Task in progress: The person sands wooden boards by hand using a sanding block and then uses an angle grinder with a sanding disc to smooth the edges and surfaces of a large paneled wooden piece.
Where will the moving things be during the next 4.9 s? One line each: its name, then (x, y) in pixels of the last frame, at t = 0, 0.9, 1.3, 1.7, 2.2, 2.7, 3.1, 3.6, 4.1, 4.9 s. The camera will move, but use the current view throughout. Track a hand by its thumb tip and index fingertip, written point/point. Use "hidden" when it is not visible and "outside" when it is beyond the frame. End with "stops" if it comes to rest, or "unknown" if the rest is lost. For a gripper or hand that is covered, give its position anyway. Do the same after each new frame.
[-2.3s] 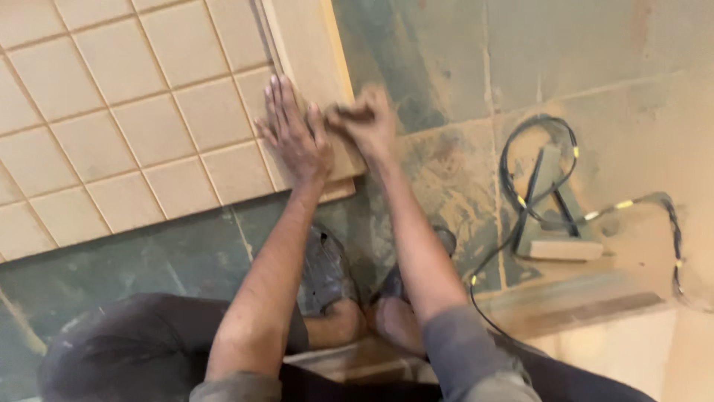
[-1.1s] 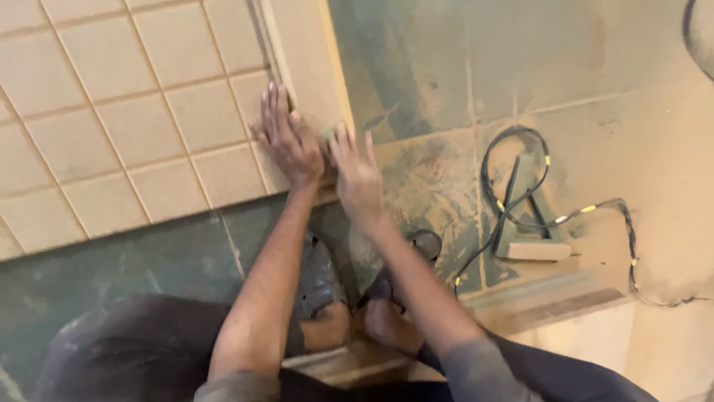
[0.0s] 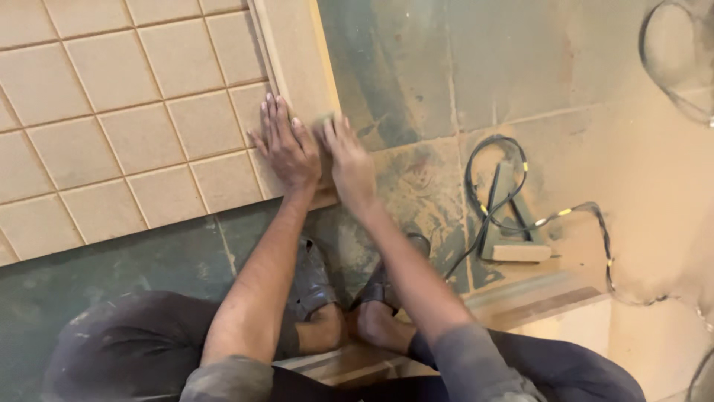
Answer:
narrow wooden board with beveled edges: (299, 69) (305, 52) (310, 60) (313, 53) (318, 68) (299, 64) (303, 61) (303, 58) (301, 54) (291, 43)
small green sanding block with sandpaper: (326, 130) (332, 129) outside (324, 76) (312, 16) (299, 40) (309, 56) (317, 97) (334, 93) (326, 103)
left hand: (298, 123)/(281, 98) (306, 114)/(294, 84) (320, 129)/(302, 99) (323, 126)/(305, 96) (322, 129)/(307, 102) (292, 130)/(280, 105) (299, 125)/(287, 101) (295, 122)/(285, 98) (308, 120)/(293, 95) (304, 118)/(288, 90)
right hand: (342, 151)/(333, 122) (347, 155)/(335, 127) (317, 10)/outside (344, 88)/(325, 71) (321, 28)/(307, 16) (314, 56)/(303, 41) (326, 71)/(310, 57) (333, 113)/(316, 95) (347, 123)/(342, 100) (341, 128)/(329, 96)

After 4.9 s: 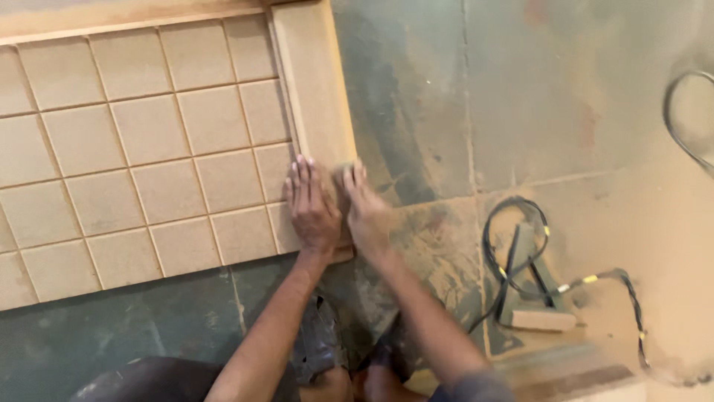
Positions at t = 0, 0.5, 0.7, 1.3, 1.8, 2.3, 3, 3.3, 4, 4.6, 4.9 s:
narrow wooden board with beveled edges: (318, 117) (322, 118) (327, 125) (325, 124) (327, 114) (311, 128) (251, 200) (249, 211) (241, 171) (241, 144) (238, 138)
small green sanding block with sandpaper: (347, 174) (344, 115) (333, 68) (317, 27) (360, 257) (426, 270) (424, 252) (420, 247) (369, 162) (352, 141) (345, 135)
left hand: (324, 186)/(310, 160) (327, 188)/(314, 158) (330, 193)/(317, 162) (329, 189)/(317, 161) (321, 183)/(312, 151) (313, 164)/(350, 167) (288, 210)/(275, 132) (336, 193)/(306, 134) (349, 188)/(326, 127) (344, 165)/(326, 103) (347, 156)/(322, 98)
right hand: (359, 197)/(350, 169) (356, 136)/(350, 109) (342, 90)/(337, 64) (327, 37)/(319, 23) (372, 270)/(366, 250) (431, 272)/(432, 255) (434, 254)/(430, 242) (434, 250)/(427, 244) (366, 174)/(372, 152) (352, 156)/(353, 132) (356, 158)/(345, 133)

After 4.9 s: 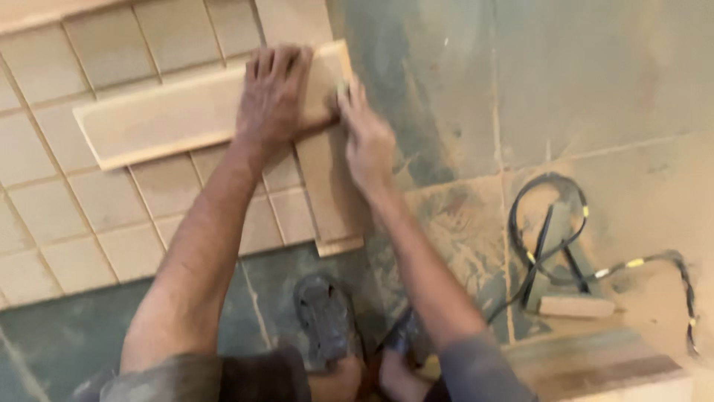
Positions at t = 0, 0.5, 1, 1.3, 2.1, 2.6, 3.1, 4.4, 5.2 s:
narrow wooden board with beveled edges: (214, 106) (216, 104) (212, 108) (212, 106) (209, 94) (212, 91) (205, 92) stops
small green sanding block with sandpaper: (343, 94) (343, 73) (332, 41) (336, 41) (337, 53) (344, 88) (328, 34) (346, 90) (349, 92)
left hand: (345, 120)/(309, 49) (343, 118)/(308, 41) (342, 120)/(313, 45) (337, 115)/(314, 43) (343, 109)/(315, 35) (339, 106)/(317, 31) (336, 114)/(312, 35) (339, 104)/(306, 23) (339, 102)/(308, 25)
right hand: (358, 120)/(341, 91) (356, 89)/(349, 61) (345, 69)/(336, 32) (350, 70)/(337, 37) (354, 85)/(344, 48) (359, 116)/(343, 79) (348, 68)/(333, 34) (353, 106)/(352, 79) (351, 105)/(349, 77)

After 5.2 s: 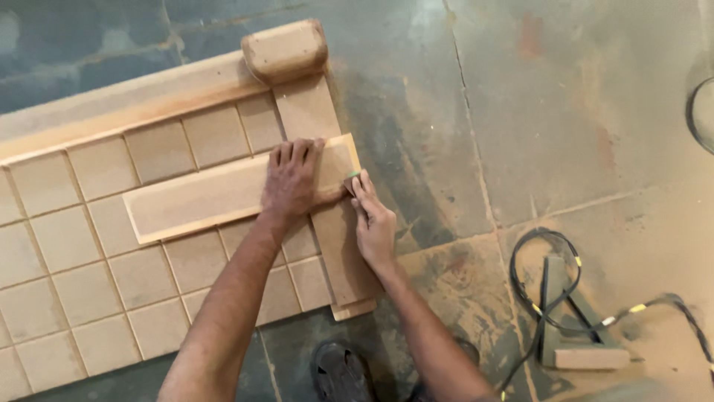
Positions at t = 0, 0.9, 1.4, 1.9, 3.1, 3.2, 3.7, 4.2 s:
narrow wooden board with beveled edges: (243, 190) (246, 181) (233, 178) (233, 181) (240, 167) (241, 164) stops
small green sanding block with sandpaper: (353, 182) (376, 147) (357, 122) (355, 115) (350, 107) (360, 139) (363, 129) (349, 91)
left hand: (345, 190)/(320, 138) (358, 167)/(347, 113) (359, 179)/(339, 113) (351, 177)/(335, 114) (353, 156)/(323, 97) (352, 158)/(325, 98) (354, 154)/(327, 95) (345, 156)/(330, 96)
right hand: (355, 192)/(352, 171) (376, 165)/(379, 143) (362, 142)/(367, 120) (353, 129)/(356, 107) (353, 122)/(351, 100) (360, 156)/(360, 134) (359, 149)/(365, 120) (330, 126)/(351, 85)

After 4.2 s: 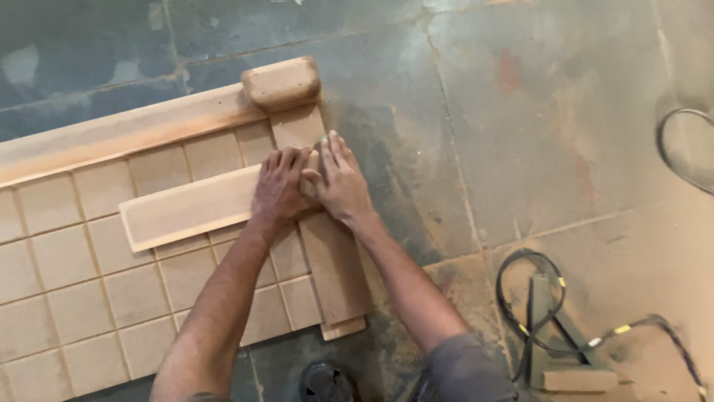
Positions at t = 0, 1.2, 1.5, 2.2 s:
small green sanding block with sandpaper: (324, 144) (335, 152) (339, 179) (332, 179)
right hand: (306, 171)/(326, 140) (340, 158)/(337, 143) (345, 187)/(345, 169) (343, 197)/(335, 175)

